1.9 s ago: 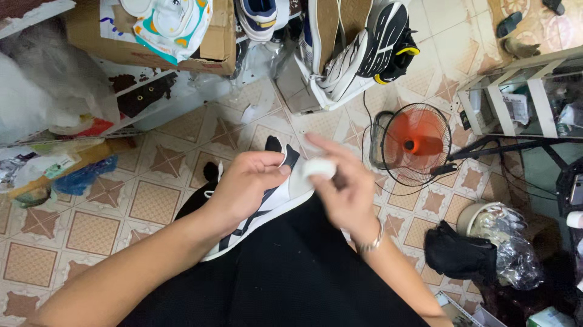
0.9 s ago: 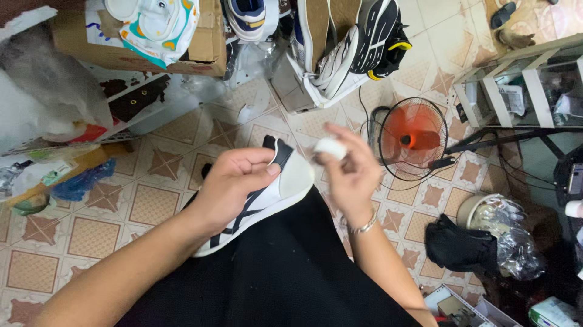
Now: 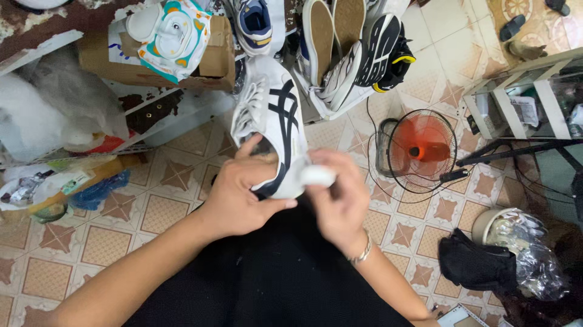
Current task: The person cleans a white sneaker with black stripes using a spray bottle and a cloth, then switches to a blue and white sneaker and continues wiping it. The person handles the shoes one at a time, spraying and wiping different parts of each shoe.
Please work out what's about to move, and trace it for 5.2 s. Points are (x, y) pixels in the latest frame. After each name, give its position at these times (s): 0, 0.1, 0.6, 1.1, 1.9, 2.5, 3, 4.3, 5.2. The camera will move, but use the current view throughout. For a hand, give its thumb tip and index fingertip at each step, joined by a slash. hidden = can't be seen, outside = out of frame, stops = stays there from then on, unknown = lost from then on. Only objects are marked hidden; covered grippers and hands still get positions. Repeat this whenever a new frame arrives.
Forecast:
white sneaker with black stripes: (271, 127) (276, 126) (289, 117) (317, 133) (310, 130) (290, 27) (286, 14) stops
round white sponge pad: (316, 176) (326, 166) (346, 148) (347, 146) (326, 157) hidden hidden (277, 75) outside
blue and white sneaker: (255, 23) (255, 23) (255, 23) (255, 23) (255, 23) (255, 23) (255, 23) (194, 153) (139, 175)
left hand: (290, 206)/(294, 183) (290, 212)/(290, 194) (270, 211)/(275, 206) (271, 214)/(274, 203) (285, 199)/(282, 195) (267, 161)/(274, 148) (215, 158)/(222, 141) (129, 177)/(171, 148) outside/(70, 149)
right hand: (303, 185)/(307, 171) (317, 168)/(319, 157) (341, 152)/(343, 148) (357, 137)/(340, 122) (337, 133)/(317, 141) (289, 34)/(303, 30) (288, 49)/(289, 38) (274, 75)/(279, 52) outside

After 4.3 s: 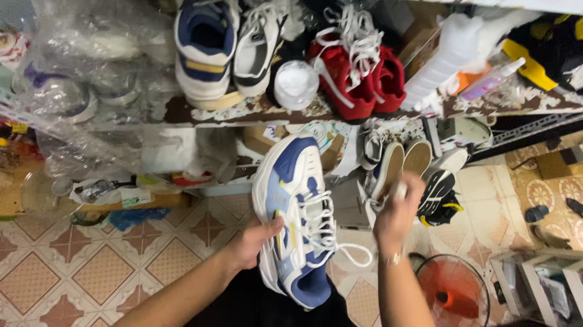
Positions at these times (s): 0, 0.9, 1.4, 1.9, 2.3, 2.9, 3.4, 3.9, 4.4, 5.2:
round white sponge pad: (399, 192) (427, 128) (441, 97) (441, 97) (441, 97) (441, 97) (441, 97) hidden hidden hidden
blue and white sneaker: (296, 218) (265, 221) (257, 230) (224, 229) (237, 229) (257, 149) (272, 146) (276, 142) stops
left hand: (280, 222)/(298, 210) (211, 199)/(253, 188) (202, 210)/(247, 201) (163, 220)/(214, 201) (187, 267)/(217, 211) (251, 147)/(253, 135) (262, 135)/(261, 121) (381, 179)/(388, 173) (489, 100)/(513, 54) (461, 91)/(457, 67)
right hand: (396, 190)/(400, 177) (436, 99)/(441, 93) (456, 115)/(471, 112) (270, 148)/(278, 135) (262, 223)/(251, 210) (322, 237)/(323, 226) (418, 169)/(416, 164) (466, 66)/(474, 54) (465, 86)/(470, 79) (454, 89)/(460, 88)

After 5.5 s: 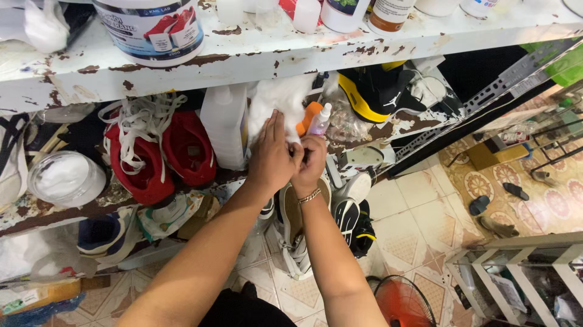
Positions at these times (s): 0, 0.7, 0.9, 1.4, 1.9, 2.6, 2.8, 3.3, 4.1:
blue and white sneaker: (106, 234) (106, 234) (106, 234) (106, 234) (106, 234) (106, 234) (106, 234) (106, 234) (125, 216)
translucent plastic bottle with blue label: (225, 127) (225, 127) (225, 127) (241, 127) (260, 169) (258, 168) (266, 175) (235, 107) (259, 101)
small tuft of white cotton: hidden (324, 192) (342, 217) (320, 231) (335, 230) (326, 228) (328, 226) (310, 247) (301, 299)
left hand: (293, 146)/(278, 111) (280, 151)/(275, 108) (287, 167)/(296, 133) (265, 141)/(225, 122) (302, 213)/(307, 210) (306, 221)/(314, 208) (303, 221)/(310, 202) (253, 130)/(205, 104) (144, 220)/(127, 215)
right hand: (294, 143)/(299, 145) (322, 220)/(337, 224) (345, 241)/(354, 246) (328, 246)/(336, 236) (332, 243)/(344, 226) (324, 240)/(331, 220) (325, 239)/(333, 222) (327, 245)/(325, 241) (312, 294)/(308, 279)

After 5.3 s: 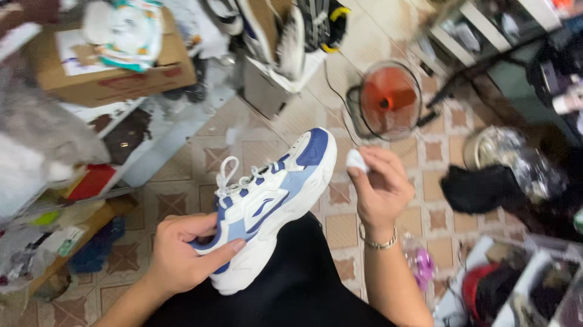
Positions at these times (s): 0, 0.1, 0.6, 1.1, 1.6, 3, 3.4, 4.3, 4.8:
blue and white sneaker: (271, 204) (286, 203) (311, 205) (307, 200) (310, 202) (318, 202) (314, 200) (318, 197) (323, 191)
small tuft of white cotton: (356, 162) (361, 162) (361, 184) (351, 186) (360, 171) (360, 175) (339, 194) hidden hidden
left hand: (237, 244)/(230, 231) (246, 244)/(241, 225) (265, 241)/(260, 230) (265, 240)/(260, 231) (266, 246)/(263, 236) (282, 251)/(275, 238) (280, 249)/(274, 236) (286, 243)/(280, 229) (297, 241)/(293, 223)
right hand: (351, 167)/(361, 155) (359, 167)/(367, 158) (360, 181)/(362, 180) (354, 179)/(355, 181) (362, 165)/(359, 168) (358, 172)/(357, 175) (352, 179)/(351, 179) (347, 190)/(347, 189) (335, 185)/(335, 188)

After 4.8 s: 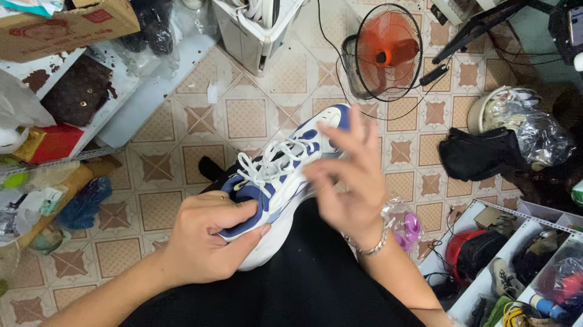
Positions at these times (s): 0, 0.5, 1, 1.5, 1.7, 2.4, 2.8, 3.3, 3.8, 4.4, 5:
blue and white sneaker: (282, 184) (285, 183) (277, 187) (271, 189) (268, 190) (246, 176) (243, 177) (245, 180) (216, 178) (209, 177) (217, 178)
small tuft of white cotton: hidden (284, 197) (297, 167) (283, 175) (278, 178) (280, 179) (287, 180) (287, 185) hidden hidden (283, 183)
left hand: (262, 232)/(259, 211) (269, 226)/(266, 205) (259, 201)/(269, 186) (240, 171)/(270, 175) (237, 171)/(271, 174) (260, 210)/(259, 161) (270, 213)/(256, 176) (256, 226)/(254, 189) (263, 215)/(248, 196) (255, 214)/(244, 195) (245, 204)/(235, 185)
right hand: (312, 172)/(310, 175) (302, 189)/(299, 193) (297, 166)/(301, 163) (279, 187)/(274, 184) (276, 176)/(277, 174) (280, 179)/(280, 175) (268, 175)/(269, 170) (271, 182)/(271, 179) (258, 194)/(256, 192) (261, 182)/(257, 181) (271, 184)/(269, 182)

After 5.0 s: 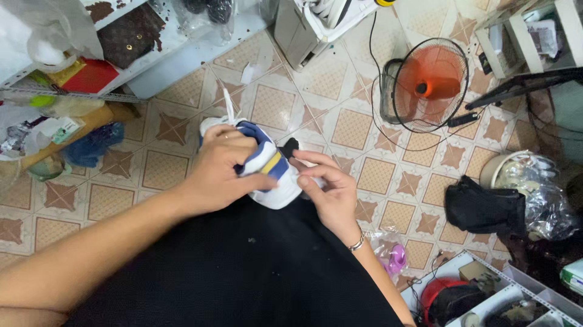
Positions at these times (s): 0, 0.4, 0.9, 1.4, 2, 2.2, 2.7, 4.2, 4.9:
blue and white sneaker: (255, 159) (256, 163) (255, 164) (264, 152) (271, 138) (271, 141) (265, 141) (261, 145) (258, 141)
small tuft of white cotton: (312, 180) (310, 182) (310, 183) (333, 158) (324, 177) (333, 166) (324, 173) (314, 179) (320, 170)
left hand: (276, 190)/(269, 169) (282, 176)/(271, 177) (282, 176)/(273, 177) (286, 145)/(277, 149) (303, 133)/(285, 143) (301, 137)/(281, 149) (298, 138)/(282, 152) (283, 134)/(268, 154) (275, 121)/(260, 140)
right hand: (300, 178)/(298, 176) (290, 182)/(290, 180) (294, 185)/(291, 185) (327, 155)/(330, 150) (307, 168)/(308, 165) (314, 158)/(313, 157) (307, 166)/(306, 165) (301, 167)/(303, 167) (295, 174)/(299, 173)

